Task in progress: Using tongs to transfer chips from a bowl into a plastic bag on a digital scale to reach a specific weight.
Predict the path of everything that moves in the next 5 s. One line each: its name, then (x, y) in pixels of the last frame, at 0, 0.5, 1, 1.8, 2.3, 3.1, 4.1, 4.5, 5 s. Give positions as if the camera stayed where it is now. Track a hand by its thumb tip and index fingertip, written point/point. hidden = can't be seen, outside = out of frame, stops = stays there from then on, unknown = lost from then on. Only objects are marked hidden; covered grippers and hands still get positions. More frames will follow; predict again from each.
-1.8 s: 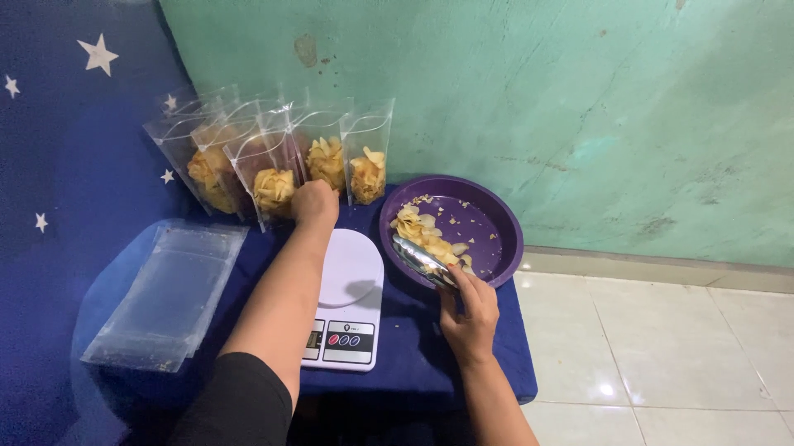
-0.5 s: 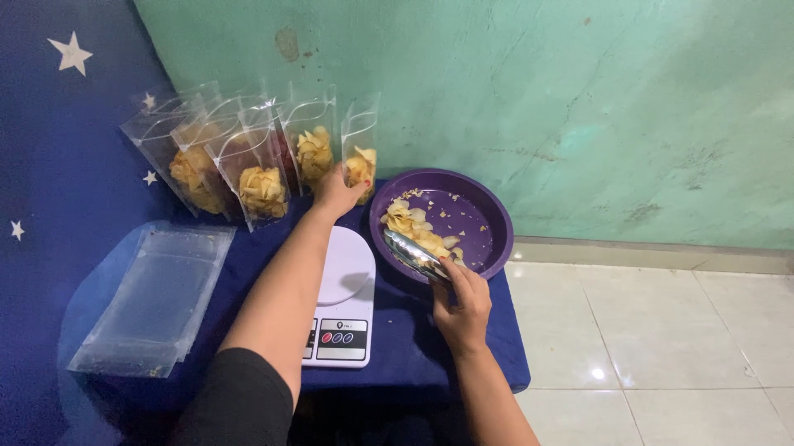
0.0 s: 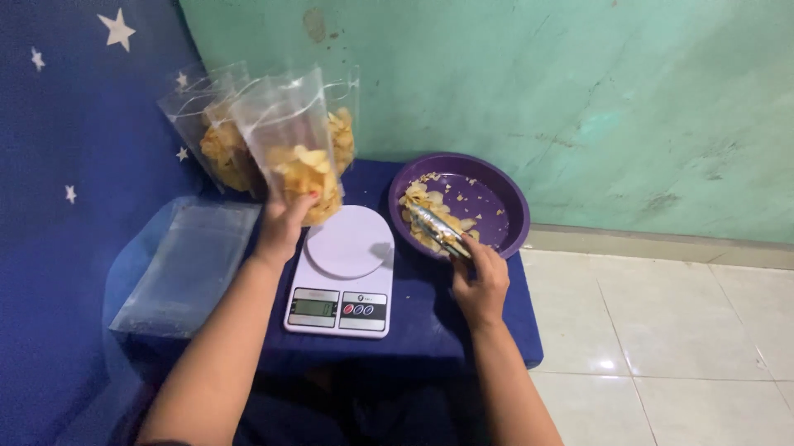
metal tongs: (442, 232) (472, 231) (467, 225) (464, 223) (434, 204) (375, 204) (461, 215) (481, 240) (474, 242)
clear pouch of yellow chips: (295, 155) (288, 205) (312, 215) (312, 217) (310, 216) (312, 220) (272, 202) (290, 199) (293, 200)
left hand: (317, 192)/(298, 163) (298, 234)/(259, 210) (305, 238)/(275, 210) (305, 239)/(274, 211) (303, 240)/(274, 212) (303, 243)/(273, 213) (296, 231)/(260, 210) (301, 234)/(270, 203) (299, 235)/(271, 205)
right hand: (452, 254)/(462, 237) (495, 259)/(492, 224) (481, 230)/(470, 217) (475, 227)/(468, 218) (465, 213)/(440, 195) (379, 215)/(364, 199) (481, 240)/(468, 203) (500, 248)/(481, 231) (488, 252)/(475, 240)

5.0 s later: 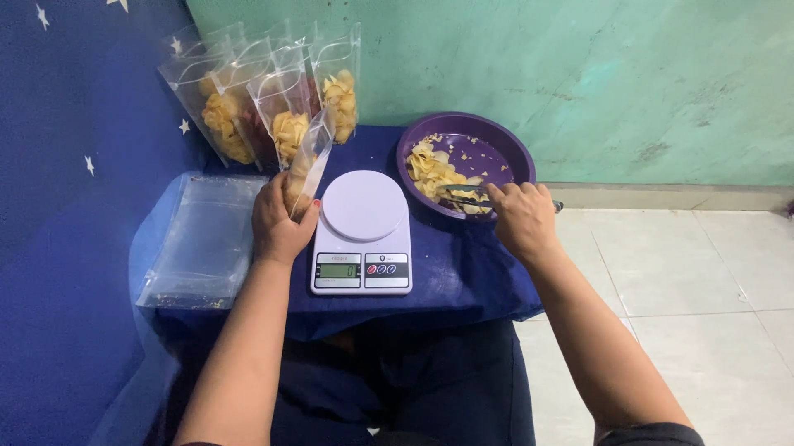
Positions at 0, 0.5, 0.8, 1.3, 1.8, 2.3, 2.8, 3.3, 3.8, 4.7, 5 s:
metal tongs: (489, 197) (485, 196) (480, 198) (478, 194) (471, 196) (463, 174) (413, 174) (397, 181) (402, 170) (487, 190) (491, 199)
clear pouch of yellow chips: (306, 167) (308, 166) (307, 167) (306, 168) (306, 168) (317, 169) (323, 173) (320, 170) (289, 175) (290, 170) (288, 166)
right hand: (503, 206)/(490, 195) (499, 199)/(489, 191) (496, 203)/(485, 193) (496, 200)/(483, 186) (485, 201)/(476, 188) (475, 201)/(482, 176) (429, 208)/(433, 183) (409, 212)/(408, 190) (417, 203)/(420, 172) (501, 211)/(499, 185) (511, 220)/(502, 187)

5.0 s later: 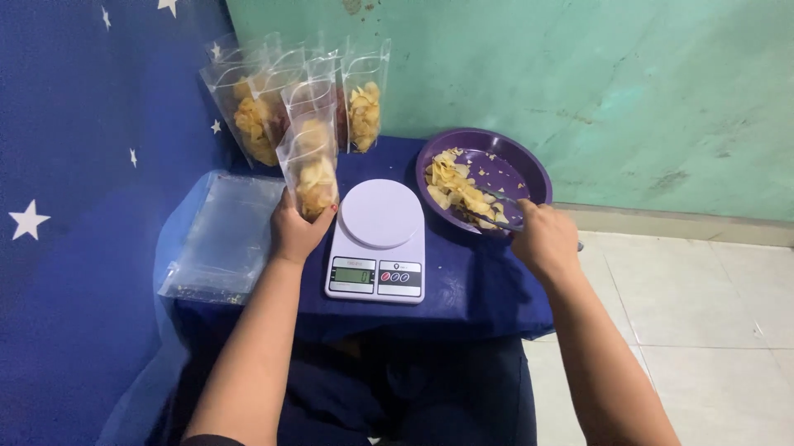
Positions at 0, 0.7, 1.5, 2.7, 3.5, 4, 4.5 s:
metal tongs: (506, 216) (505, 213) (446, 148) (473, 190) (502, 212) (503, 206) (500, 206)
clear pouch of yellow chips: (310, 171) (314, 176) (338, 179) (305, 169) (344, 138) (394, 97) (392, 107)
left hand: (332, 210)/(299, 189) (334, 208)/(299, 183) (337, 211)/(318, 183) (330, 207)/(295, 181) (336, 180)/(318, 150) (392, 137)/(375, 106) (386, 146)/(374, 152)
right hand: (525, 237)/(518, 205) (517, 232)/(511, 209) (472, 144)/(455, 129) (474, 221)/(487, 189) (502, 242)/(505, 223) stops

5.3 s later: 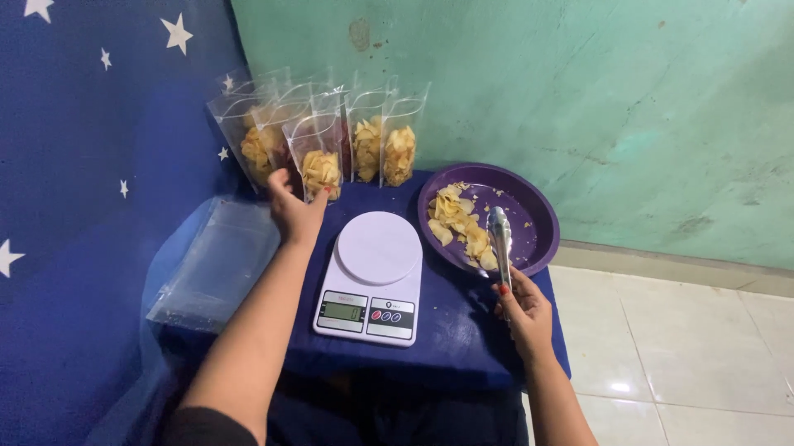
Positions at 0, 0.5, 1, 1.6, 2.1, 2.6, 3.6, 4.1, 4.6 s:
metal tongs: (502, 250) (505, 251) (504, 251) (508, 255) (503, 251) (526, 254) (511, 230) (481, 211) (429, 203)
clear pouch of yellow chips: (318, 160) (316, 160) (314, 192) (305, 185) (320, 192) (331, 200) (348, 210) (356, 213) (358, 214)
left hand: (325, 193)/(284, 174) (337, 192)/(311, 182) (337, 223)/(304, 201) (323, 215)/(287, 197) (330, 221)/(300, 199) (321, 223)/(306, 199) (325, 223)/(320, 201) (326, 230)/(329, 202) (330, 233)/(327, 201)
right hand: (502, 286)/(506, 267) (504, 285)/(507, 268) (504, 287)/(507, 269) (505, 289)/(511, 269) (507, 284)/(520, 258) (529, 272)/(537, 250) (527, 258)/(527, 229) (509, 218)/(490, 201) (449, 199)/(431, 196)

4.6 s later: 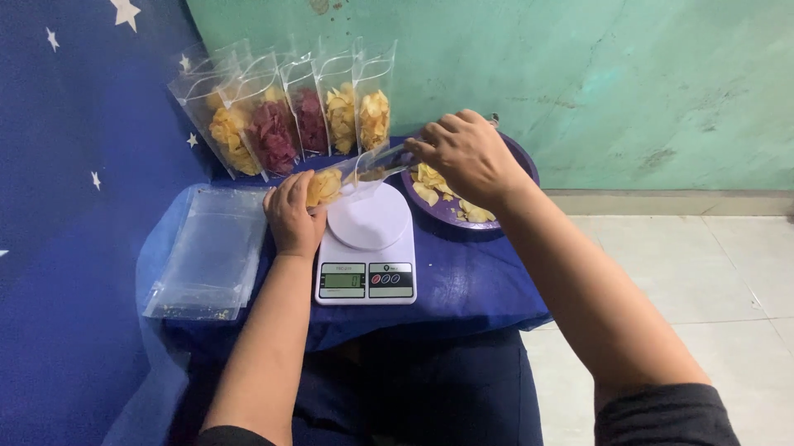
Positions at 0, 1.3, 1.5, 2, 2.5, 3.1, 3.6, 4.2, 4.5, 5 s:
metal tongs: (416, 155) (478, 210) (479, 210) (477, 207) (477, 208) (478, 208) (478, 208) (481, 207) (485, 207) (490, 204)
clear pouch of yellow chips: (344, 180) (287, 158) (292, 158) (278, 161) (283, 155) (290, 161) (293, 161) (286, 159) (296, 161) (302, 156)
left hand: (317, 205)/(311, 171) (313, 190)/(294, 186) (325, 193)/(296, 181) (316, 188)/(289, 180) (314, 186)/(283, 177) (315, 187)/(287, 175) (315, 188)/(290, 180) (323, 192)/(289, 178) (321, 193)/(291, 182) (326, 196)/(290, 171)
right hand: (434, 147)/(416, 147) (500, 227)/(498, 206) (498, 228)/(498, 207) (498, 230)/(499, 207) (497, 228)/(498, 206) (496, 228)/(498, 206) (497, 228)/(499, 206) (500, 228)/(502, 205) (500, 226)/(504, 204) (502, 229)/(512, 202)

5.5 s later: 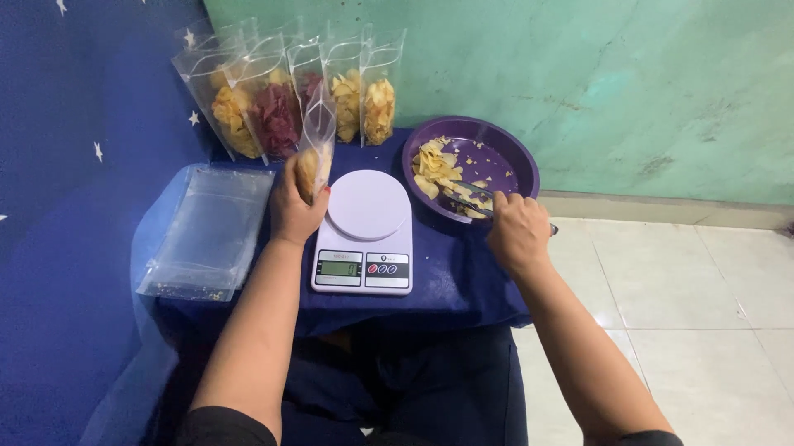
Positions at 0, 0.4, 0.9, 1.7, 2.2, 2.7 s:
metal tongs: (486, 204) (484, 199) (499, 197) (469, 164) (420, 154) (412, 158)
clear pouch of yellow chips: (315, 146) (322, 150) (332, 155) (336, 164) (345, 165) (348, 163)
left hand: (325, 189)/(298, 155) (323, 184)/(297, 150) (314, 182)/(300, 149) (314, 182)/(312, 152) (314, 185)/(317, 156) (323, 190)/(319, 158)
right hand: (507, 218)/(500, 203) (505, 213)/(500, 204) (510, 209)/(506, 193) (495, 168)/(477, 154) (430, 154)/(424, 154) (417, 157)/(412, 153)

